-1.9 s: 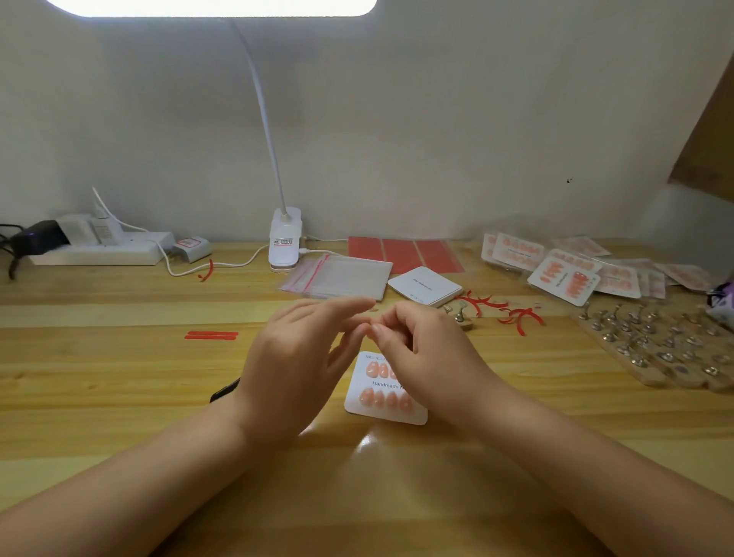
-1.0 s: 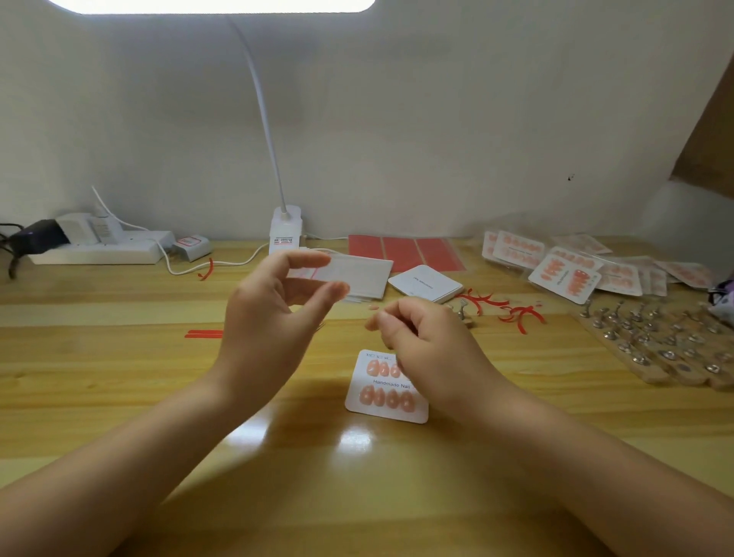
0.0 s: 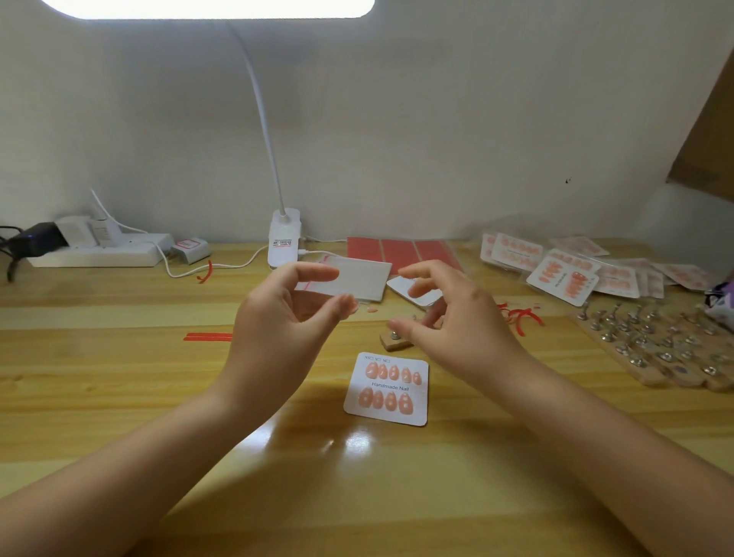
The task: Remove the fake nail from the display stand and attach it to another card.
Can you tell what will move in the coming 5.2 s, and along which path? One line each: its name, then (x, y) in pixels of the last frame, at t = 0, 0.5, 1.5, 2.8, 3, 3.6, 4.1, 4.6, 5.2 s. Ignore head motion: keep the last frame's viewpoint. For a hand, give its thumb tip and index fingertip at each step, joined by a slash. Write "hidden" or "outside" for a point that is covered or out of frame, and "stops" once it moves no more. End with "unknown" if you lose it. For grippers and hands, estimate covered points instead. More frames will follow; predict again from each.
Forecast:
white card with pink fake nails: (387, 388) (387, 388) (388, 388) (358, 286) (359, 294) (361, 291) (353, 289) stops
pink fake nail: (353, 307) (365, 329) (360, 334) (345, 263) (353, 269) (367, 281) hidden hidden hidden
left hand: (355, 300)/(339, 273) (359, 311)/(351, 294) (368, 339)/(360, 296) (343, 278)/(330, 248) (350, 279)/(339, 256) (363, 287)/(360, 251) (364, 289)/(361, 232) (367, 300)/(374, 245) (375, 298)/(359, 248)
right hand: (388, 318)/(394, 279) (367, 325)/(371, 327) (400, 421)/(428, 366) (388, 291)/(370, 303) (390, 300)/(371, 314) (382, 298)/(366, 306) (373, 282)/(344, 305) (380, 284)/(353, 310) (380, 288)/(355, 312)

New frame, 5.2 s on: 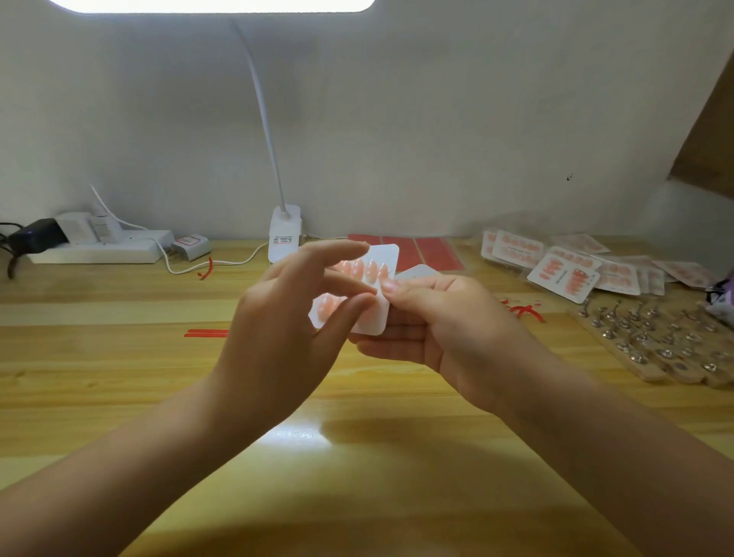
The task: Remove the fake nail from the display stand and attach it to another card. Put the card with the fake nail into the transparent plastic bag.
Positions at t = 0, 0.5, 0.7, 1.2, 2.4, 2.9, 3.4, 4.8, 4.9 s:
white card with pink fake nails: (356, 289) (356, 289) (367, 271) (364, 308) (363, 323) (336, 318) (335, 345) stops
pink fake nail: hidden hidden (395, 297) hidden hidden (357, 341) (347, 364) stops
transparent plastic bag: (346, 273) (346, 273) (346, 273) (346, 273) (346, 273) (346, 273) (346, 273) (378, 292) (369, 307)
left hand: (376, 294)/(360, 244) (376, 306)/(386, 280) (341, 275)/(320, 221) (346, 307)/(319, 271) (350, 323)/(326, 286) (317, 300)/(294, 237) (322, 297)/(320, 276) (358, 261)/(364, 329) (338, 245)/(362, 329)
right hand: (381, 285)/(356, 308) (383, 286)/(361, 310) (396, 274)/(375, 293) (385, 326)/(377, 334) (387, 338)/(374, 339) (397, 312)/(380, 326) (400, 305)/(399, 349) (397, 287)/(376, 303) (388, 298)/(378, 311)

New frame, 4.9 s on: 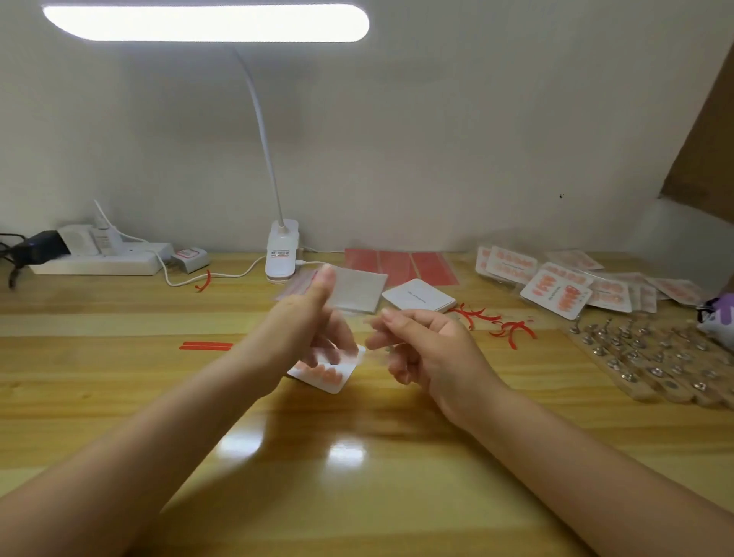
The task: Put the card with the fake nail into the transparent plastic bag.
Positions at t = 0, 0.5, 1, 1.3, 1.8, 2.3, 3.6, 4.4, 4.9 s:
white card with pink fake nails: (327, 362) (327, 362) (327, 362) (327, 362) (331, 357) (324, 310) (365, 273) (371, 282) (371, 289)
transparent plastic bag: (361, 322) (380, 316) (388, 311) (390, 308) (420, 298) (432, 300) (404, 327) (407, 340) (407, 340)
left hand: (331, 262)/(354, 344) (353, 297)/(354, 307) (350, 281)/(359, 297) (350, 292)/(356, 297) (348, 365)/(324, 336) (347, 335)/(315, 266) (364, 291)/(369, 271) (369, 305)/(373, 291) (369, 306)/(375, 299)
right hand: (380, 314)/(371, 326) (385, 320)/(370, 317) (386, 316)/(383, 326) (394, 305)/(400, 317) (419, 288)/(419, 296) (431, 281)/(431, 285) (401, 286)/(393, 302) (392, 301)/(388, 324) (399, 297)/(394, 333)

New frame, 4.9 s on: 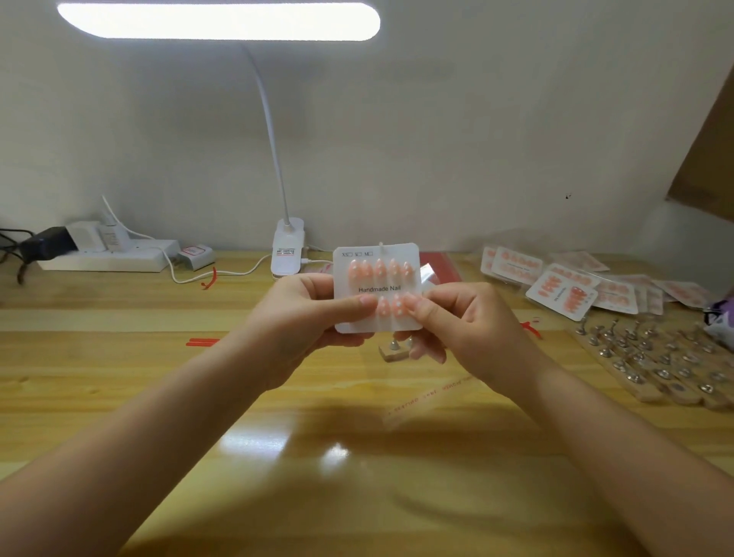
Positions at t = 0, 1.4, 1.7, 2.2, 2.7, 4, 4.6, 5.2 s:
white card with pink fake nails: (377, 288) (395, 310) (396, 313) (381, 323) (373, 313) stops
pink fake nail: hidden (427, 331) (428, 332) (415, 342) hidden (397, 337) stops
transparent plastic bag: (413, 339) (411, 320) (413, 327) (408, 335) (394, 326) stops
left hand: (375, 305)/(381, 298) (395, 331)/(396, 324) (384, 292)/(387, 308) (375, 299)/(380, 302) (387, 302)/(375, 285) (368, 281)/(360, 284) (362, 271)/(358, 284) (386, 293)/(379, 295)
right hand: (406, 296)/(400, 332) (417, 287)/(401, 304) (414, 294)/(399, 301) (398, 293)/(385, 315) (406, 281)/(395, 325) (400, 284)/(389, 327) (402, 282)/(392, 324) (404, 277)/(397, 321)

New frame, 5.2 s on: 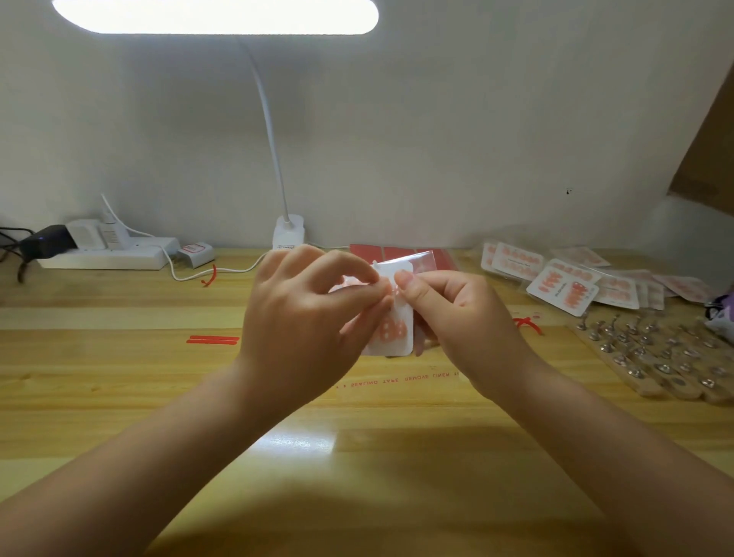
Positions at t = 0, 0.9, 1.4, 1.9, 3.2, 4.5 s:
white card with pink fake nails: (373, 308) (392, 314) (372, 306) (365, 314) (385, 296) (372, 273)
pink fake nail: (403, 330) (427, 332) (404, 329) hidden (419, 317) hidden
transparent plastic bag: (395, 322) (410, 324) (397, 319) (390, 323) (411, 310) (400, 316)
left hand: (386, 289)/(379, 290) (385, 289)/(372, 265) (384, 285)/(381, 274) (373, 287)/(372, 289) (364, 272)/(360, 242) (375, 276)/(371, 275)
right hand: (404, 272)/(397, 317) (401, 282)/(400, 303) (413, 274)/(398, 313) (402, 280)/(387, 325) (425, 255)/(397, 294) (399, 276)/(381, 303)

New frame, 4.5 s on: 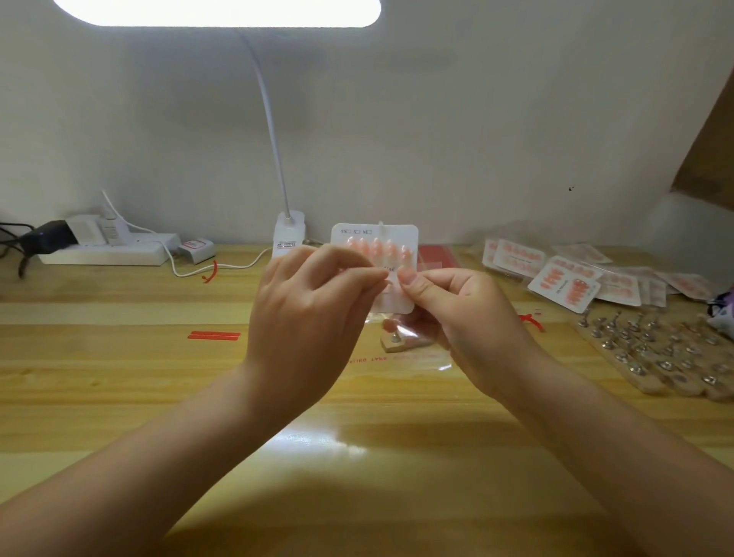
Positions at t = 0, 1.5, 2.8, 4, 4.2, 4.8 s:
white card with pink fake nails: (374, 269) (384, 270) (396, 280) (338, 274) (346, 285) (373, 288)
transparent plastic bag: (401, 312) (407, 306) (409, 312) (438, 289) stops
left hand: (377, 272)/(373, 270) (367, 267)/(342, 226) (387, 295)/(387, 284) (329, 292)/(324, 281) (337, 301)/(331, 290) (360, 303)/(355, 292)
right hand: (401, 272)/(382, 299) (394, 293)/(389, 294) (418, 261)/(390, 289) (432, 287)/(481, 252) (443, 273)/(479, 248) (433, 274)/(458, 253)

